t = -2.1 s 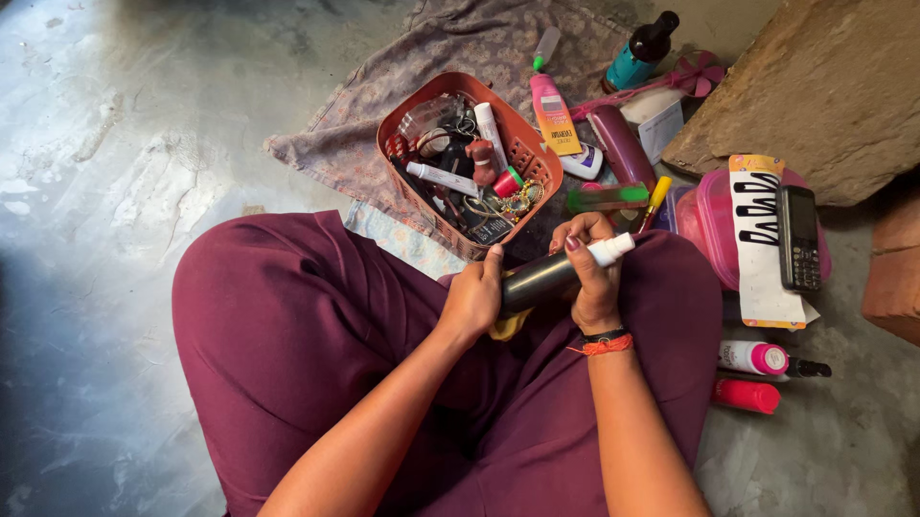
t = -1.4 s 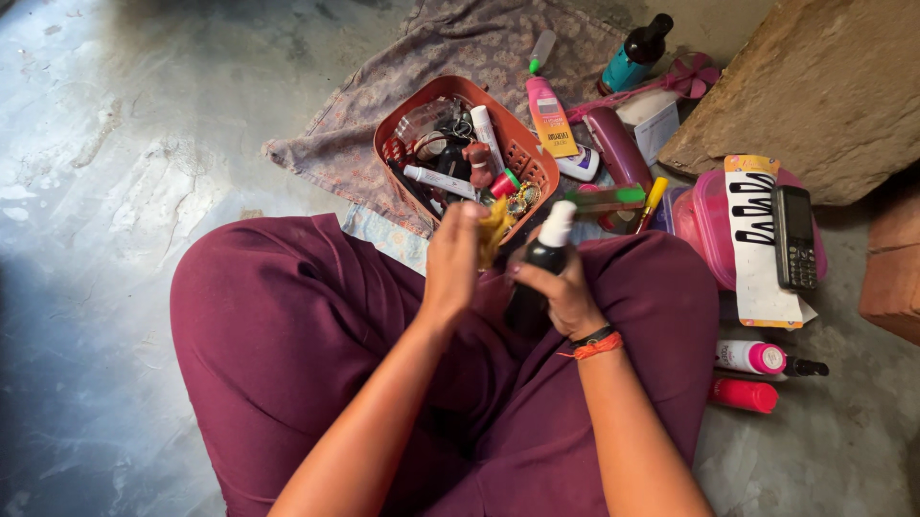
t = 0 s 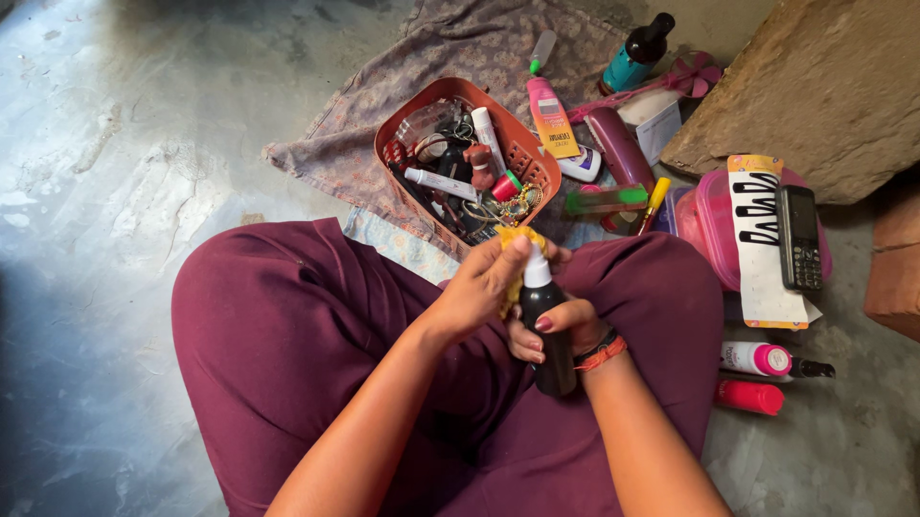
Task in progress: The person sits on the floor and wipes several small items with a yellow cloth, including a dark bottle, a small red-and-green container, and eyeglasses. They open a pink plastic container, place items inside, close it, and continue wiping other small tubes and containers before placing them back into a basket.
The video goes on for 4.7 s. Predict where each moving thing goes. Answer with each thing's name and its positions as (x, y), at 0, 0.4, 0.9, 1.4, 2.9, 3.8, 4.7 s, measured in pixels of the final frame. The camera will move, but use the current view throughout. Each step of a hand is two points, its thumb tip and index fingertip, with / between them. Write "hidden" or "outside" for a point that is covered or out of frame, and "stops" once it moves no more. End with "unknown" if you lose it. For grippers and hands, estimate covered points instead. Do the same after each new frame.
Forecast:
dark spray bottle with white nozzle: (546, 323) (521, 259) (502, 263) (496, 281) (516, 261) (515, 257) (594, 161)
yellow cloth: (516, 247) (479, 233) (466, 220) (453, 211) (473, 224) (447, 224) (448, 229)
left hand: (519, 242)/(550, 255) (454, 215)/(450, 189) (490, 214)/(485, 205) (481, 197)/(475, 221) (510, 218)/(513, 219) (464, 208)/(479, 232) (461, 208)/(475, 230)
right hand: (546, 323)/(515, 314) (493, 275)/(501, 248) (475, 282)/(498, 236) (477, 317)/(476, 247) (503, 294)/(493, 279) (494, 294)/(493, 267) (573, 174)/(594, 153)

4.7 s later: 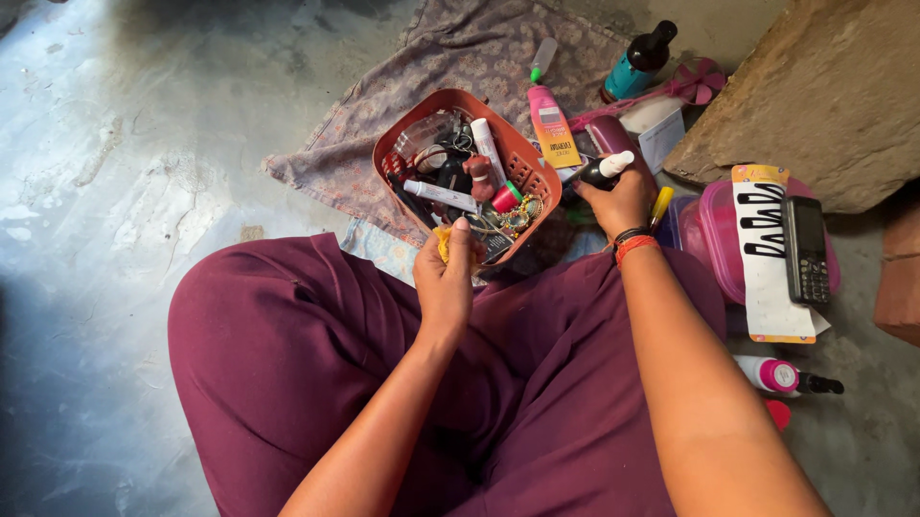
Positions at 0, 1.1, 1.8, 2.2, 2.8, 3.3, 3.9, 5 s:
yellow cloth: (447, 244) (444, 244) (467, 237) (528, 251) (515, 260) stops
small red container with green lid: (506, 198) (502, 199) (508, 251) hidden hidden hidden (534, 284) hidden
left hand: (461, 223)/(475, 244) (436, 230)/(440, 217) (444, 211)/(472, 219) (528, 268)/(520, 223) (524, 275)/(500, 231) (527, 280)/(499, 232) (525, 254)/(541, 260) (515, 284)/(490, 234)
right hand: (577, 183)/(598, 162) (504, 195)/(505, 177) (527, 265)/(524, 223) (522, 283)/(534, 247) (518, 282)/(519, 259) (519, 279)/(523, 254) (516, 307)/(525, 259) (505, 287)/(514, 269)

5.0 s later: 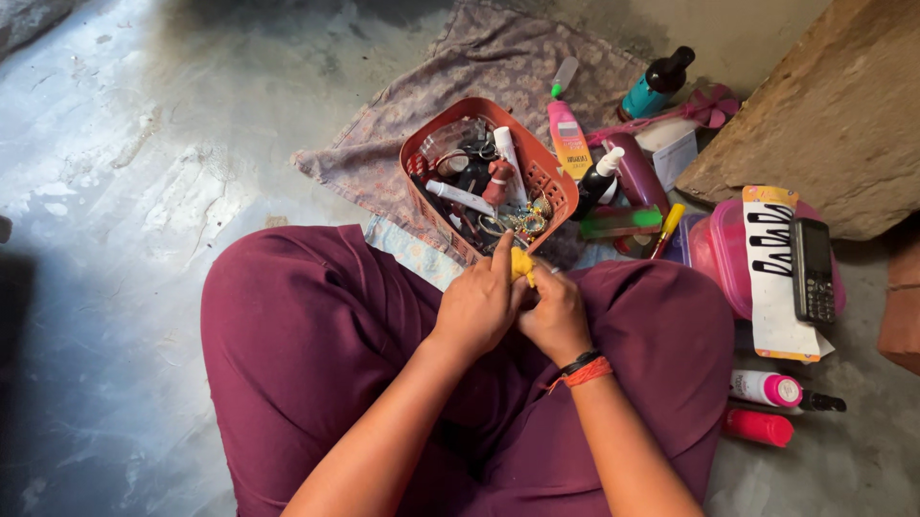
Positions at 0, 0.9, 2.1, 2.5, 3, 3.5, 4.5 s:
yellow cloth: (522, 264) (514, 264) (509, 266) (507, 255) (507, 279) (542, 258) (468, 247)
small red container with green lid: hidden hidden (526, 274) (524, 286) (529, 260) (519, 245) (518, 263)
left hand: (523, 284)/(501, 235) (521, 262)/(511, 250) (505, 239)/(534, 251) (507, 246)/(507, 247) (519, 266)/(526, 253) (535, 279)/(524, 235) (449, 224)/(467, 221)
right hand: (512, 288)/(521, 271) (515, 302)/(518, 266) (514, 299)/(523, 257) (514, 302)/(520, 260) (518, 284)/(531, 244) (535, 265)/(537, 242) (505, 286)/(516, 238)

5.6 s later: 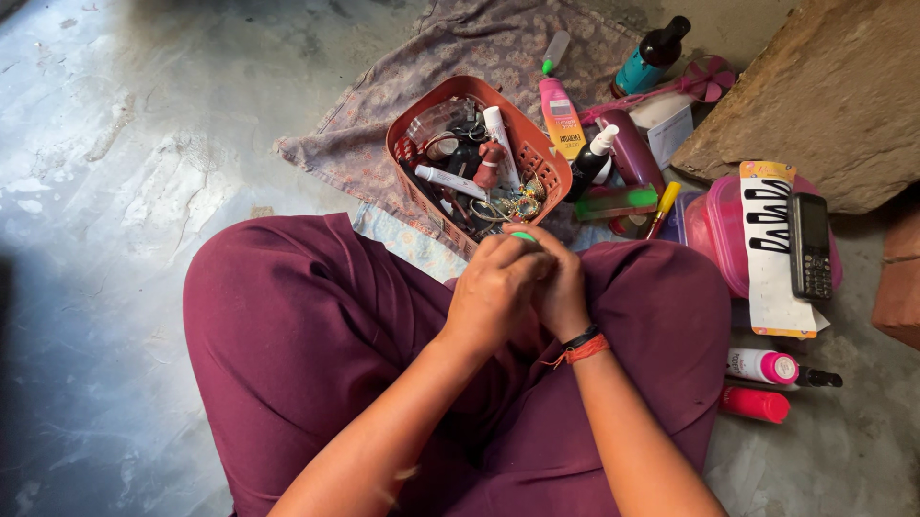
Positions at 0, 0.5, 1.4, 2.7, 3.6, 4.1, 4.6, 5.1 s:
small red container with green lid: (523, 240) (537, 246) (550, 247) hidden (553, 283) (545, 286) hidden hidden
left hand: (533, 278)/(549, 260) (538, 283)/(552, 263) (538, 289)/(556, 259) (535, 281)/(547, 263) (546, 291)/(565, 264) (539, 288)/(554, 262) (554, 290)/(574, 268) (555, 295)/(573, 274)
right hand: (521, 256)/(515, 229) (527, 257)/(525, 229) (525, 270)/(537, 223) (519, 278)/(521, 240) (527, 278)/(532, 239) (524, 277)/(527, 234) (530, 279)/(536, 230) (531, 273)/(544, 216)

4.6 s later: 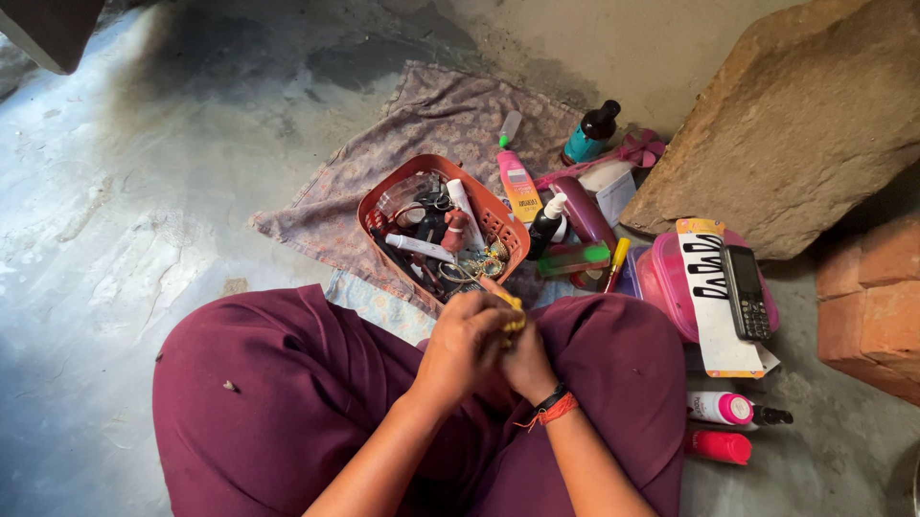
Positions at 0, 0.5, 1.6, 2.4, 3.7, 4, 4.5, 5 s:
yellow cloth: (513, 316) (509, 321) (463, 298) (412, 277) (451, 293) (453, 297) (469, 298) (417, 283)
beaded bell-shaped hoop earring: hidden hidden hidden hidden (502, 307) (499, 303) (483, 332) (482, 322)
left hand: (501, 338)/(517, 316) (502, 343)/(516, 322) (460, 300)/(466, 286) (383, 272)/(382, 254) (419, 272)/(435, 272) (433, 276)/(439, 269) (472, 302)/(471, 289) (399, 254)/(417, 264)
right hand: (483, 329)/(485, 281) (483, 323)/(491, 268) (652, 260)/(708, 236) (453, 226)/(464, 201) (517, 301)/(497, 288) (513, 294)/(491, 288) (490, 310)/(475, 309) (488, 303)/(475, 304)

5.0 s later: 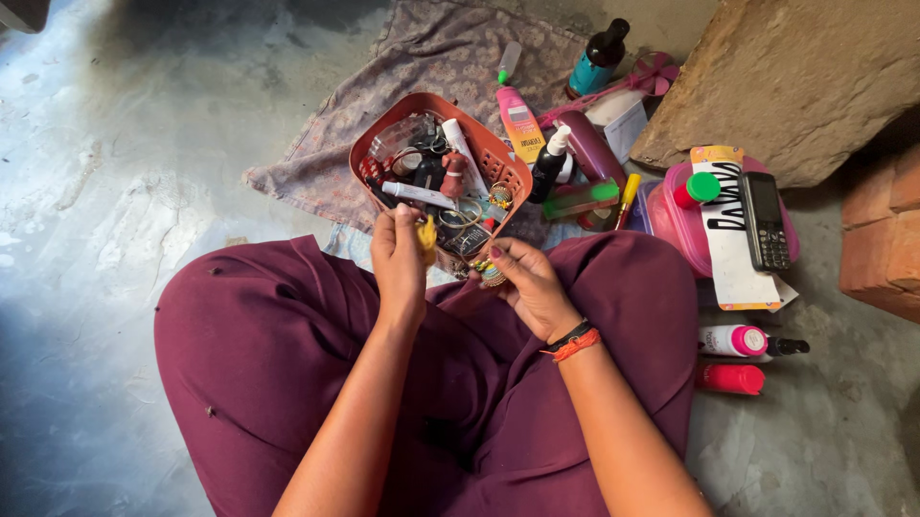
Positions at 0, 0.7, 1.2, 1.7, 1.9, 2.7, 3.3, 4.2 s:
yellow cloth: (425, 237) (443, 240) (507, 279) (489, 260) stops
small red container with green lid: (697, 190) (697, 190) (697, 190) (697, 190) (697, 190) (736, 243) (752, 255) hidden
beaded bell-shaped hoop earring: (492, 270) (500, 255) (725, 301) hidden hidden hidden (811, 353) hidden
black keypad phone: (765, 221) (765, 221) (765, 221) (767, 233) (767, 233) (784, 229) (840, 281) (741, 453)
card of black hair clips: (729, 228) (729, 228) (729, 228) (731, 239) (734, 240) (752, 225) (801, 255) (783, 418)
left hand: (402, 202)/(421, 213) (441, 213)/(456, 225) (513, 289)/(514, 260) (609, 251)/(620, 200) (689, 243)/(722, 184) (747, 247)/(723, 231) (754, 263)/(747, 240) (668, 460)/(679, 432)
right hand: (497, 250)/(484, 252) (511, 240)/(498, 240) (747, 274)/(742, 265) (766, 252)/(802, 244) (736, 258)/(789, 240) (764, 252)/(757, 259) (807, 315)/(791, 307) (748, 472)/(762, 478)

